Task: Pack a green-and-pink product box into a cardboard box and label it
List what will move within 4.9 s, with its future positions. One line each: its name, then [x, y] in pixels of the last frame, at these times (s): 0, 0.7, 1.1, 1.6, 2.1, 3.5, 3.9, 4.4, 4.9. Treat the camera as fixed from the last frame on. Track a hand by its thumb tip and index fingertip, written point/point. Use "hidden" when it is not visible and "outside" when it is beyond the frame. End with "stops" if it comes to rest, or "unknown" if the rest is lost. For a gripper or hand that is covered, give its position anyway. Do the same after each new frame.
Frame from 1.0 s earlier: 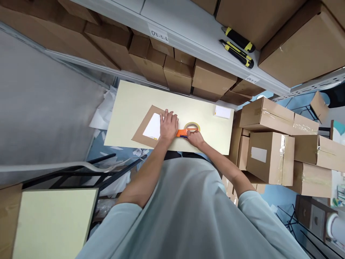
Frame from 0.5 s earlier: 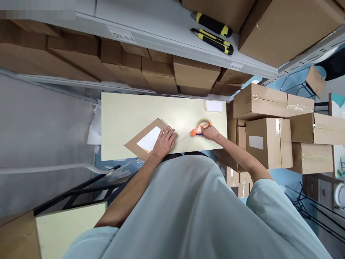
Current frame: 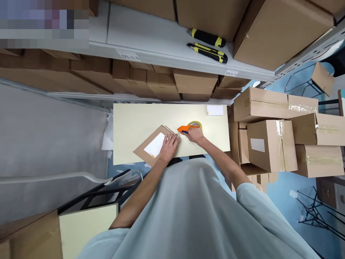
small cardboard box with white label: [156, 145] [139, 147] [139, 147] [139, 147] [139, 147] [152, 145] stops
orange and blue tape dispenser: [190, 129] [178, 94] [140, 24] [145, 24] [154, 26] stops
left hand: [175, 144]/[180, 139] [170, 128]/[173, 119] [146, 63]/[147, 39] [142, 79]/[153, 78] [119, 149]/[123, 146] [167, 151]/[165, 141] [168, 152]/[166, 141] [145, 147]/[136, 139] [132, 142]/[144, 145]
right hand: [185, 134]/[190, 130] [175, 102]/[184, 97] [146, 40]/[151, 32] [148, 32]/[152, 15] [183, 133]/[186, 132] [178, 144]/[179, 145] [178, 141]/[177, 141] [174, 143]/[177, 139] [165, 144]/[171, 137]

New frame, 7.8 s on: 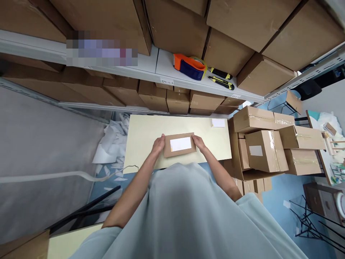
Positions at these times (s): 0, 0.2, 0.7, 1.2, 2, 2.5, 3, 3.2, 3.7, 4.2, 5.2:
small cardboard box with white label: [180, 145] [180, 144] [180, 143] [179, 142] [181, 142] [180, 143] [185, 142] [194, 149] [215, 174] [239, 208] [266, 179]
left hand: [165, 132]/[165, 139] [164, 138]/[163, 142] [173, 143]/[165, 141] unknown
right hand: [192, 133]/[191, 140] [196, 138]/[194, 139] [191, 140]/[195, 139] [190, 140]/[194, 140] [194, 149]/[194, 147] [194, 150]/[195, 148] [198, 148]/[198, 147] [208, 149]/[207, 146] [229, 184]/[229, 176] [249, 225]/[248, 218] [278, 185]/[276, 178]

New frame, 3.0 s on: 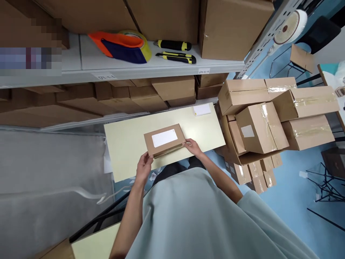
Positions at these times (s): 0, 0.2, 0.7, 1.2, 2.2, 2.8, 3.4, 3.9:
small cardboard box with white label: [164, 140] [176, 149] [202, 191] [246, 227] [286, 171] [271, 156] [278, 156] [272, 153]
left hand: [153, 155]/[150, 152] [159, 157]/[156, 152] [181, 180]/[179, 168] [219, 200]/[216, 185] [255, 174]/[250, 165] [261, 170]/[256, 168] [263, 163]/[253, 164] [253, 158]/[244, 154]
right hand: [182, 144]/[183, 142] [190, 143]/[191, 140] [216, 178]/[217, 168] [245, 215]/[245, 206] [278, 166]/[277, 158] [270, 158]/[274, 155] [269, 153]/[274, 149] [265, 153]/[269, 147]

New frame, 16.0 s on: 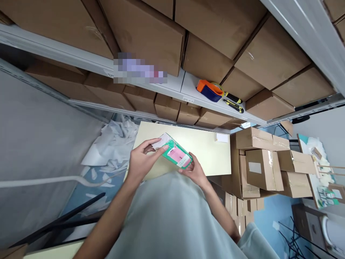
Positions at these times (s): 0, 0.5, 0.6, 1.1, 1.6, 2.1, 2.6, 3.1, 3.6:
green-and-pink product box: [175, 152] [176, 151] [176, 152] [180, 154] [184, 154] [182, 155] [176, 155] [175, 155] [180, 151]
left hand: [167, 146]/[161, 140] [167, 146]/[164, 137] [167, 147]/[165, 138] [170, 141]/[171, 143] [183, 146]/[177, 142] [174, 145]/[170, 136] [170, 145]/[166, 136] [172, 148]/[165, 136] [169, 146]/[156, 133]
right hand: [177, 171]/[187, 153] [179, 168]/[190, 156] [179, 168]/[190, 157] [180, 172]/[188, 161] [187, 171]/[191, 160] [190, 162]/[190, 174] [189, 166]/[183, 170] [182, 172]/[183, 157] [184, 165]/[184, 157]

